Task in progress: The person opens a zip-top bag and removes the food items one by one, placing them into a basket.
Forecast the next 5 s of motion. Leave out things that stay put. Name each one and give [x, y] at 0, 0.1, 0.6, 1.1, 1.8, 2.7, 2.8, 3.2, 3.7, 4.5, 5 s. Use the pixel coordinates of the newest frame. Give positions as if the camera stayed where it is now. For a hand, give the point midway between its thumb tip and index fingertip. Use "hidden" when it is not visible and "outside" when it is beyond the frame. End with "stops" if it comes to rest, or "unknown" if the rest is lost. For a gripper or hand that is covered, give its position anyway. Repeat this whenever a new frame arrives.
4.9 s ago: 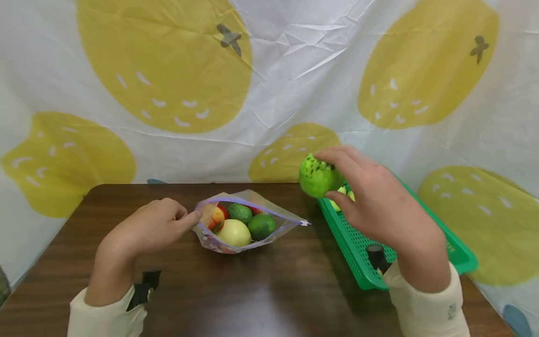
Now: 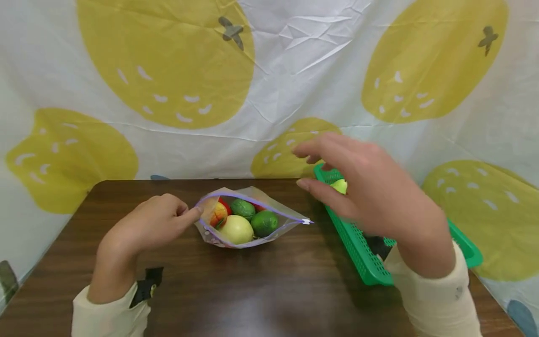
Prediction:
dark green lime: [264, 223] [264, 223] [264, 223] [264, 223] hidden [258, 226] stops
left hand: [190, 216] [190, 217] [192, 216] [194, 216] [202, 217] [204, 218] [203, 219] [203, 217] [199, 217] stops
right hand: [293, 170] [290, 186] [251, 219] [244, 226] [246, 215] [253, 221] [254, 224] [251, 229] stops

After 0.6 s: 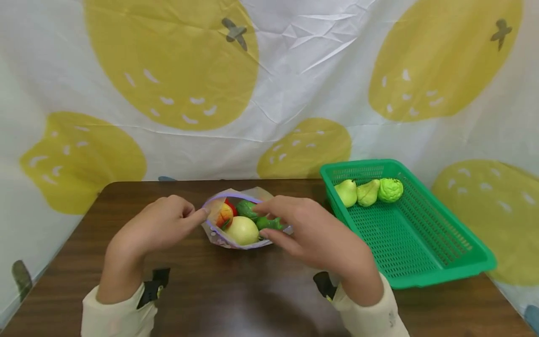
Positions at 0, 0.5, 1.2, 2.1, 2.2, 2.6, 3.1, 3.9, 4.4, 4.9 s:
dark green lime: [269, 225] [269, 225] hidden [262, 227] [262, 227] [261, 230] [260, 232] [258, 231] [261, 232] [265, 230]
left hand: [197, 217] [199, 217] [207, 218] [209, 219] [208, 220] [208, 218] [203, 218] stops

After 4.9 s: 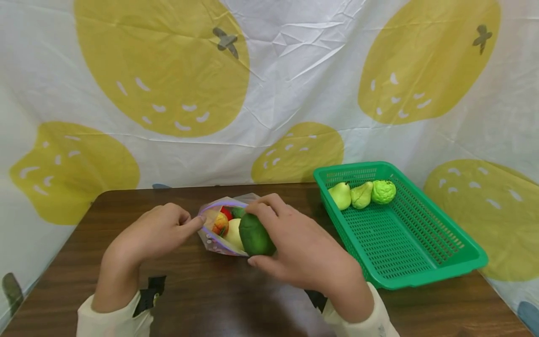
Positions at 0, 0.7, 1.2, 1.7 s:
dark green lime: [257, 234] [279, 212] [308, 200] [341, 174]
clear zip-top bag with purple seal: [236, 225] [243, 225] [249, 224] [248, 225]
right hand: [245, 231] [268, 211] [297, 199] [327, 179]

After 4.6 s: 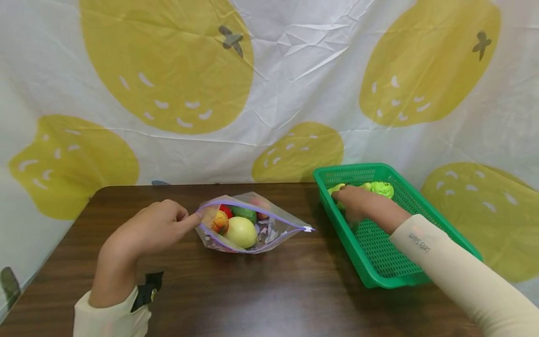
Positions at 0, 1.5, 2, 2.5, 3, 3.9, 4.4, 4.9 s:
left hand: [191, 221] [190, 220] [192, 221] [201, 223] stops
right hand: [333, 210] [250, 227] [237, 230] [235, 226] [227, 224] [231, 222] [240, 227] [243, 228]

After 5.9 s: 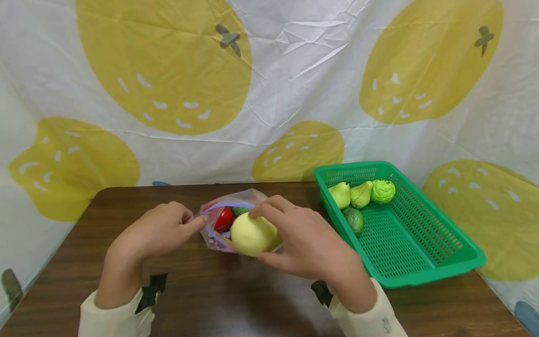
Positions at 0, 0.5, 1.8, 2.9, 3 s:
pale yellow round fruit: [254, 234] [275, 226] [360, 177] [375, 210] [371, 209]
clear zip-top bag with purple seal: [237, 220] [239, 222] [249, 222] stops
right hand: [253, 232] [272, 226] [349, 177] [360, 194] [359, 193]

